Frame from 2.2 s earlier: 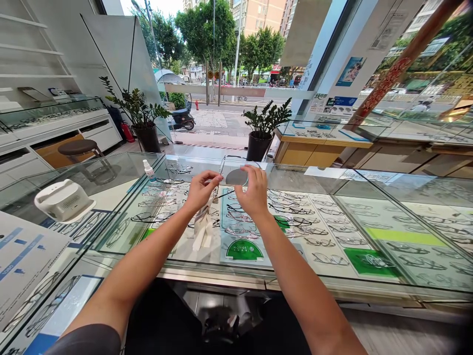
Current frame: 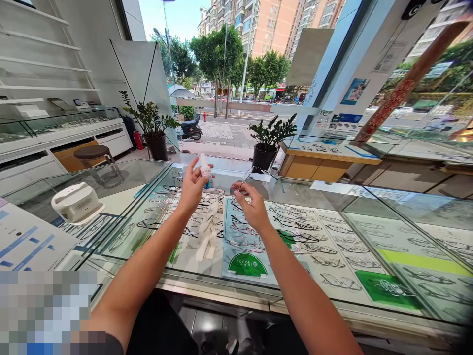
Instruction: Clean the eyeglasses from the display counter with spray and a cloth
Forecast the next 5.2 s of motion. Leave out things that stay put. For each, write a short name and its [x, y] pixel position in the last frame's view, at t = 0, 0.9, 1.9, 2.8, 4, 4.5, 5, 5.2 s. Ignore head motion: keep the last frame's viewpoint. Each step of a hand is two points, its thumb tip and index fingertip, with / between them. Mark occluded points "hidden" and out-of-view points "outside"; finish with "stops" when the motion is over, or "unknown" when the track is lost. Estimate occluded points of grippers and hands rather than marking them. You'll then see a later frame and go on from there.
thin wire-frame eyeglasses with teal tips: [241, 187] [229, 196] [225, 201] [237, 188] [240, 187] [238, 187] [242, 186] [243, 186]
small white spray bottle: [205, 171] [213, 189] [216, 192] [218, 196] [143, 166] [147, 182] stops
left hand: [209, 175]/[201, 156] [213, 174]/[218, 191] [220, 182]/[217, 195] [230, 190]/[228, 201] [154, 170]/[151, 168] [156, 188]/[152, 183] [185, 179]/[178, 179] [220, 207]/[207, 207]
right hand: [235, 191]/[232, 186] [234, 196]/[226, 194] [226, 207]/[218, 207] [235, 193]/[228, 189] [237, 190]/[231, 185] [236, 191]/[230, 187] [239, 188]/[233, 184] [240, 188]/[233, 184]

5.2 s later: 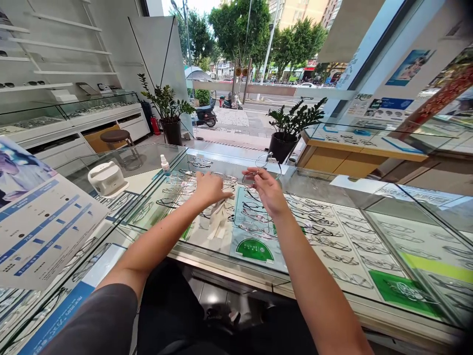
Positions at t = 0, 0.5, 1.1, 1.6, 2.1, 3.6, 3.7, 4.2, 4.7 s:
thin wire-frame eyeglasses with teal tips: [257, 174] [259, 172] [253, 182] [253, 182] [253, 181] [260, 181] [260, 181] [256, 183] [253, 180]
beige cleaning cloth: [218, 217] [230, 192] [239, 193] [238, 190] [238, 193] [238, 194] [238, 194] [239, 198] [241, 190]
left hand: [232, 193]/[219, 192] [226, 169]/[223, 173] [242, 179]/[239, 176] [238, 171]/[235, 178] [240, 174]/[236, 180] [236, 177]/[233, 180] [236, 188]/[232, 184] [243, 192]/[238, 197] [239, 175]/[240, 183]
right hand: [254, 175]/[248, 171] [258, 173]/[250, 169] [255, 175]/[247, 173] [256, 177]/[248, 175] [258, 176]/[249, 176] [266, 175]/[255, 176] [267, 175]/[255, 175] [260, 179]/[250, 179] [259, 175]/[252, 175]

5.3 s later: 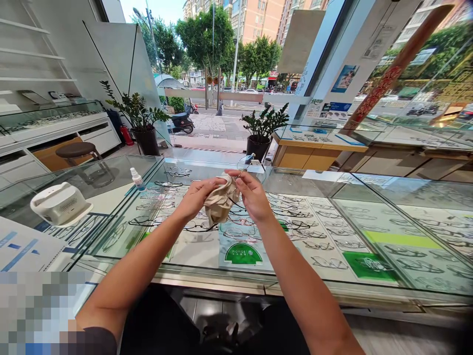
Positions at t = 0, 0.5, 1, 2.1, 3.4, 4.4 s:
thin wire-frame eyeglasses with teal tips: [233, 180] [228, 187] [228, 189] [226, 186] [221, 198] [227, 187]
beige cleaning cloth: [220, 199] [221, 205] [222, 201] [221, 199] [211, 200] [209, 193]
left hand: [218, 181]/[225, 184] [228, 192]/[226, 191] [233, 196]/[230, 191] [223, 185]/[218, 199] [215, 180]/[213, 190] [199, 170]/[201, 176]
right hand: [235, 179]/[229, 175] [226, 187]/[217, 181] [228, 184]/[218, 184] [229, 183]/[229, 184] [216, 199]/[212, 198] [234, 183]/[233, 190]

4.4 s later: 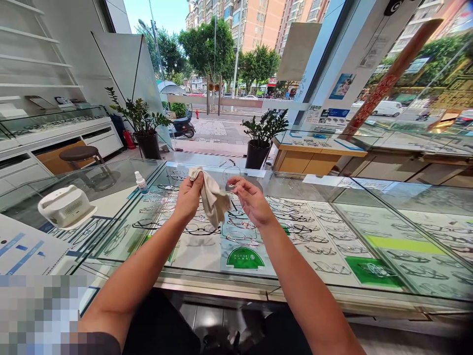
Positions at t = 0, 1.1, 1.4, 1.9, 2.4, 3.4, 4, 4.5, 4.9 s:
thin wire-frame eyeglasses with teal tips: [231, 190] [227, 188] [225, 189] [232, 177] [242, 115] [248, 114] [249, 113] [246, 117] [245, 118]
beige cleaning cloth: [212, 196] [208, 189] [204, 192] [206, 173] [193, 127] [199, 133] stops
left hand: [204, 173]/[204, 180] [224, 195]/[216, 169] [229, 200]/[220, 173] [227, 182]/[214, 158] [234, 126]/[200, 95] [230, 131]/[211, 109] [233, 129]/[213, 112] stops
right hand: [237, 187]/[236, 193] [240, 185]/[240, 194] [236, 191]/[237, 201] [260, 173]/[246, 173] [261, 140]/[281, 101] [271, 130]/[288, 109] [272, 128]/[288, 102] [269, 130]/[280, 106] [265, 134]/[274, 111]

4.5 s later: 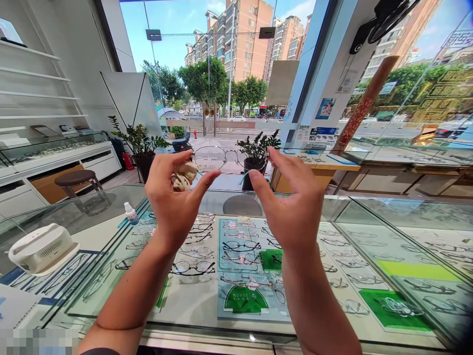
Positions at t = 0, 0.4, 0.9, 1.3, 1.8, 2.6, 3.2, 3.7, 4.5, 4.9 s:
beige cleaning cloth: [183, 177] [182, 177] [181, 181] [186, 182] [184, 180] [186, 178] [189, 177] [185, 173] [189, 174] [193, 174]
left hand: [218, 172]/[194, 155] [219, 172]/[193, 154] [220, 176]/[190, 153] [222, 177]/[194, 154] [222, 175]/[195, 155] [214, 166]/[197, 149] [216, 166]/[201, 149] [215, 166]/[191, 146] [216, 170]/[188, 145] [218, 167]/[195, 144]
right hand: [253, 171]/[262, 148] [250, 173]/[257, 151] [242, 173]/[252, 154] [243, 172]/[255, 153] [244, 171]/[259, 153] [249, 171]/[260, 149] [247, 172]/[257, 150] [247, 171]/[255, 149] [269, 162]/[262, 152] [268, 160]/[262, 153]

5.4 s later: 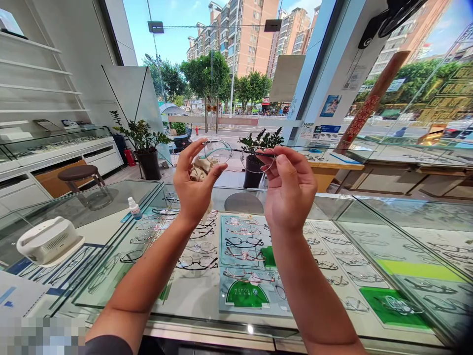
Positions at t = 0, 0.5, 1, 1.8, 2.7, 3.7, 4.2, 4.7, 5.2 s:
thin wire-frame eyeglasses with teal tips: [236, 155] [236, 153] [235, 154] [228, 153] [217, 204] [175, 202] [170, 204] [170, 209] [170, 209]
beige cleaning cloth: [202, 170] [201, 179] [205, 190] [204, 192] [188, 234] [130, 288] stops
left hand: [227, 165]/[205, 141] [228, 165]/[203, 141] [224, 165]/[198, 142] [219, 163]/[196, 139] [228, 184]/[231, 189] [123, 270]/[117, 287] stops
right hand: [279, 157]/[270, 146] [278, 156]/[270, 147] [271, 155]/[265, 151] [264, 156]/[260, 154] [233, 200]/[228, 203] [176, 197]/[176, 200] [170, 201]/[172, 204] stops

